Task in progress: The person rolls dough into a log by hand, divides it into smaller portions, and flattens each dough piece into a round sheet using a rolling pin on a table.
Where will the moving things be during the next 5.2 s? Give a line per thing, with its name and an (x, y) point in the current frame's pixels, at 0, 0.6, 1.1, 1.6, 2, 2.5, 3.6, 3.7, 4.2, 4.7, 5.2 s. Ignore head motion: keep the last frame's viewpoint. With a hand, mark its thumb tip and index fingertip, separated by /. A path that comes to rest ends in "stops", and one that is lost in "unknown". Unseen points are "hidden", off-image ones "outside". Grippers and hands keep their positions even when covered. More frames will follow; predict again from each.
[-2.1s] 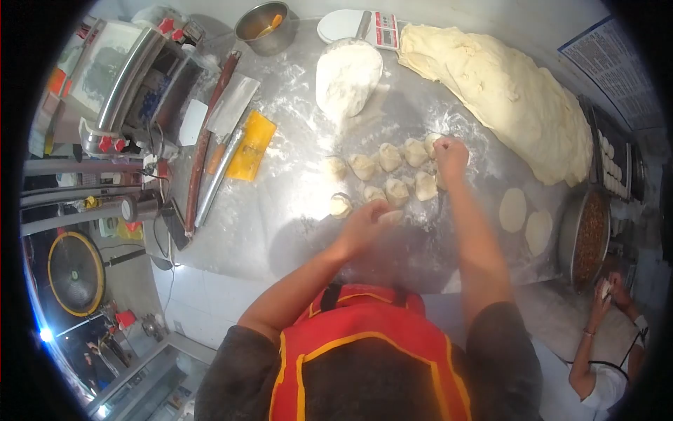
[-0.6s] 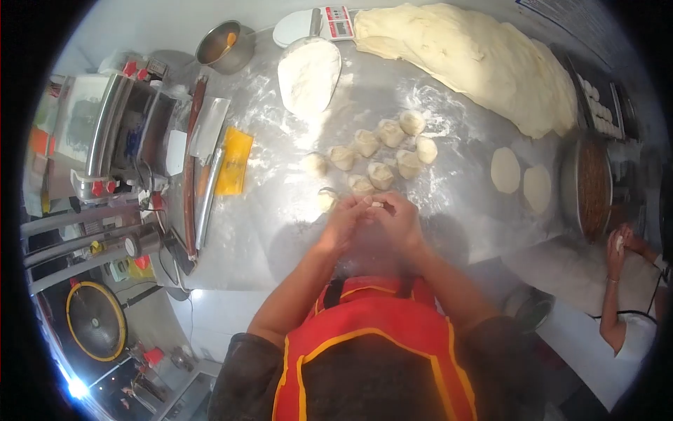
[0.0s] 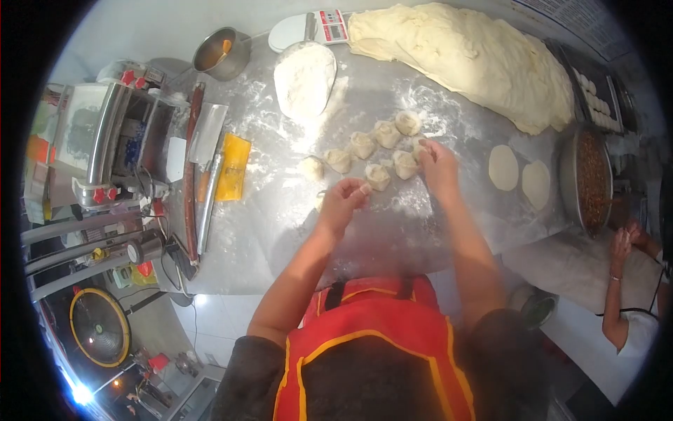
left hand: (367, 187)/(368, 188) (361, 137)/(356, 133) (322, 150)/(318, 143) (273, 211)/(260, 198) stops
right hand: (422, 152)/(420, 148) (431, 143)/(434, 142) (421, 147)/(427, 145) (319, 112)/(323, 91) (311, 114)/(307, 104) (407, 126)/(395, 120) (326, 126)/(319, 110) (310, 127)/(307, 110) (314, 147)/(307, 142) (360, 147)/(351, 141) (412, 166)/(402, 149)

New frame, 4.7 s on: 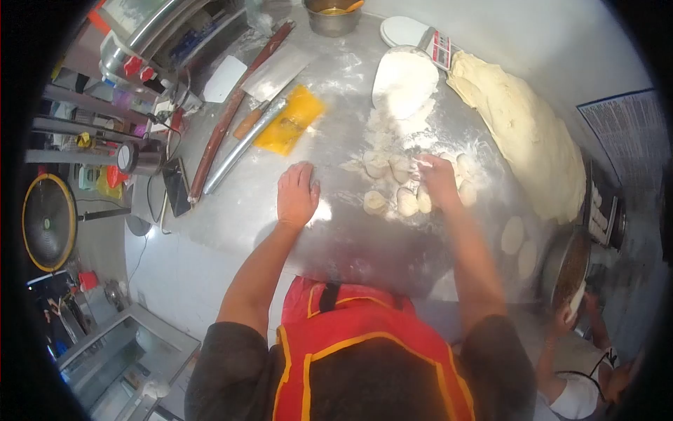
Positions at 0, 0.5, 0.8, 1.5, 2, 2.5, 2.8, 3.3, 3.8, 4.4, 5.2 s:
left hand: (315, 185)/(310, 166) (315, 184)/(311, 165) (314, 183)/(311, 164) (315, 183)/(309, 166) (315, 184)/(309, 165) (315, 185)/(310, 166) (314, 186)/(310, 165) (315, 184)/(310, 164) (345, 175)/(341, 154) (407, 157)/(405, 130) (396, 187)/(394, 159)
right hand: (427, 168)/(421, 158) (463, 205)/(461, 188) (482, 199)/(484, 182) (393, 136)/(400, 124) (378, 127)/(380, 116) (395, 200)/(383, 187) (424, 204)/(416, 191) (452, 203)/(451, 186) (480, 186)/(489, 173) (469, 159)/(481, 148) (433, 144)/(440, 125)

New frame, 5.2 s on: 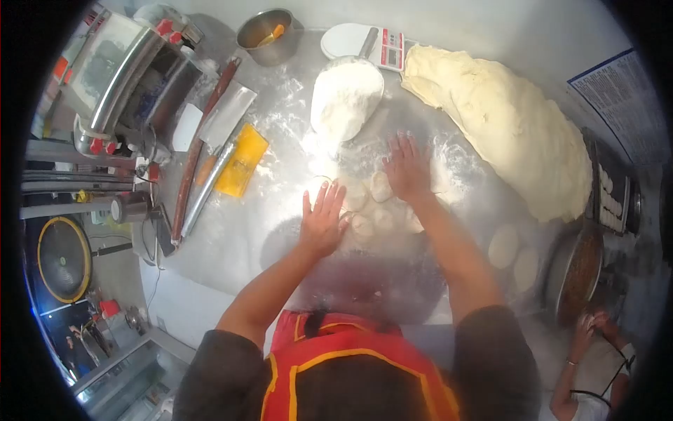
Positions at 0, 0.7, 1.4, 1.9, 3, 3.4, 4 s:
small dough piece: (328, 227) hidden hidden (325, 230) hidden hidden (321, 195)
small dough piece: (322, 191) (322, 191) (322, 191) (322, 191) (377, 189) (390, 201) hidden
small dough piece: (381, 186) (377, 183) (402, 163) (402, 163) (402, 163) (402, 163) hidden
small dough piece: (414, 219) (416, 216) (415, 219) (415, 222) (422, 216) (423, 236) hidden
small dough piece: (438, 212) (439, 213) (439, 213) (439, 213) (436, 208) (434, 222) (429, 180)
left hand: (347, 216)/(340, 187) (403, 175)/(398, 147) (352, 227)/(352, 203) (327, 235)/(318, 219) (387, 191)/(377, 170) (395, 210)/(387, 184) (321, 201)/(310, 188)
right hand: (387, 161)/(394, 137) (401, 193)/(415, 171) (393, 199)/(402, 178) (361, 212)/(373, 187) (427, 214)/(444, 201) (420, 227)/(441, 207) (428, 181)/(444, 171)

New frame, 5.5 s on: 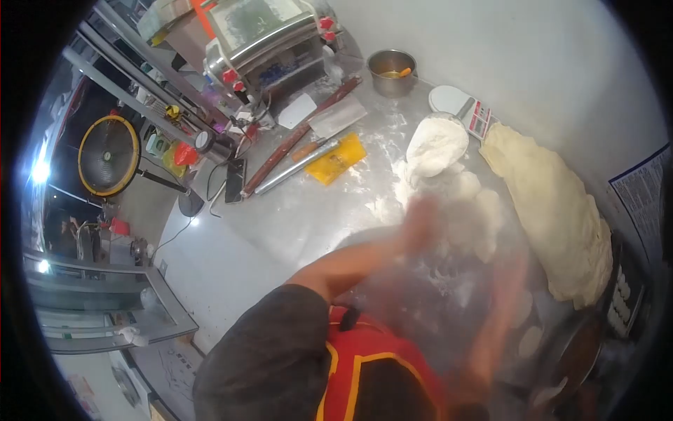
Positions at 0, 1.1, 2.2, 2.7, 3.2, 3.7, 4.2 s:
metal rolling pin: (297, 166) (308, 193) (416, 302) (424, 299) (431, 296) (414, 297) (407, 311)
small dough piece: hidden (454, 226) (455, 219) (445, 231) (434, 244) (424, 255) (412, 290)
left hand: (444, 223)/(441, 201) (277, 209)/(280, 199) (445, 232)/(457, 213) unknown
right hand: (516, 254)/(514, 246) (411, 256)/(435, 265) (422, 310)/(424, 303) unknown

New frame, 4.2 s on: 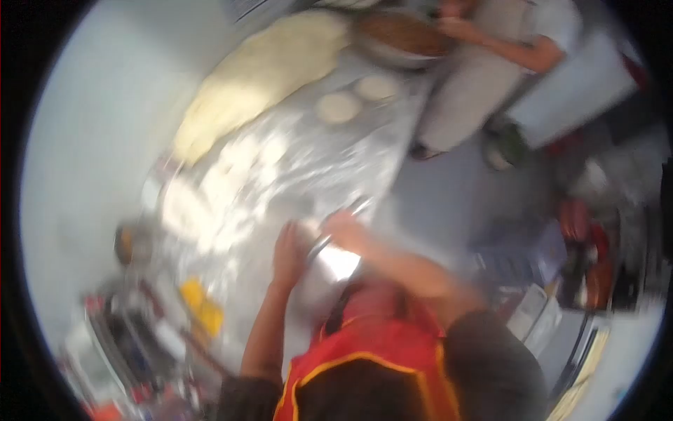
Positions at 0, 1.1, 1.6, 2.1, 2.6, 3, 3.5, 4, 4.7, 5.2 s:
metal rolling pin: (334, 229) (312, 230) (327, 229) (325, 229) (312, 224) (311, 226) (302, 223) (298, 215) (312, 229) (325, 232)
small dough piece: (308, 228) (294, 221) (300, 226) (299, 229) (294, 232) (293, 235) (288, 232) (300, 232) (289, 237) (318, 123)
small dough piece: (271, 153) (271, 153) (271, 153) (271, 153) (271, 153) (271, 153) (271, 153) (271, 153) (271, 153) (275, 168)
left hand: (300, 246)/(293, 227) (293, 247)/(274, 231) (291, 225)/(286, 217) (286, 225)/(284, 224) (281, 224)/(276, 220) (279, 230)/(276, 228) (277, 226)/(275, 228) (283, 221)/(283, 219) (284, 222)/(283, 219) (287, 178)/(286, 165)
right hand: (331, 239)/(324, 235) (328, 230)/(318, 212) (323, 221)/(317, 202) (312, 226)/(310, 204) (297, 220)/(296, 199) (295, 221)/(293, 200) (283, 214)/(281, 193) (278, 210)/(276, 189) (300, 229)/(289, 205) (321, 245)/(307, 227)

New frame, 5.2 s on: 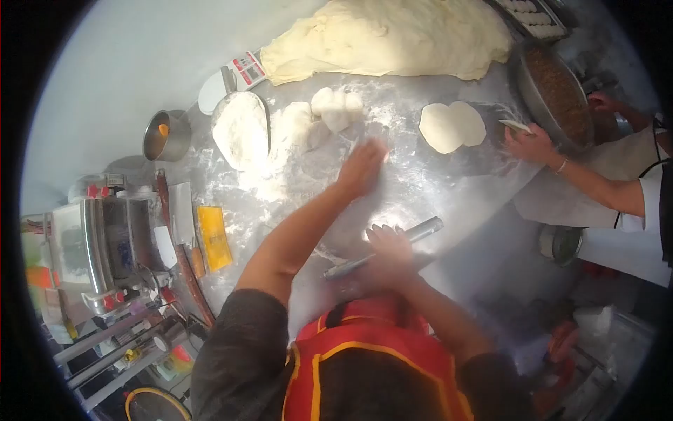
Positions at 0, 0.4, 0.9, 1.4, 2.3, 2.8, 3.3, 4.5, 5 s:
metal rolling pin: (384, 248) (384, 247) (380, 249) (358, 224) (374, 235) (374, 204) (371, 220) (365, 214) (367, 212)
small dough piece: (372, 149) (349, 214) (353, 217) (347, 220) (350, 210) (358, 215) (349, 213) (343, 211) (344, 209)
left hand: (378, 168)/(385, 153) (365, 220)/(368, 195) (361, 208)/(359, 187) (334, 221)/(316, 195) (345, 197)/(339, 180) (356, 196)/(353, 187) (349, 200)/(350, 194) (338, 203)/(341, 196) (339, 204)/(340, 204)
right hand: (372, 257)/(370, 233) (371, 256)/(371, 233) (387, 258)/(383, 239) (375, 213)/(382, 186) (395, 242)/(389, 224) (365, 180)/(374, 161) (365, 201)/(375, 179) (354, 189)/(364, 168) (352, 192)/(362, 167)

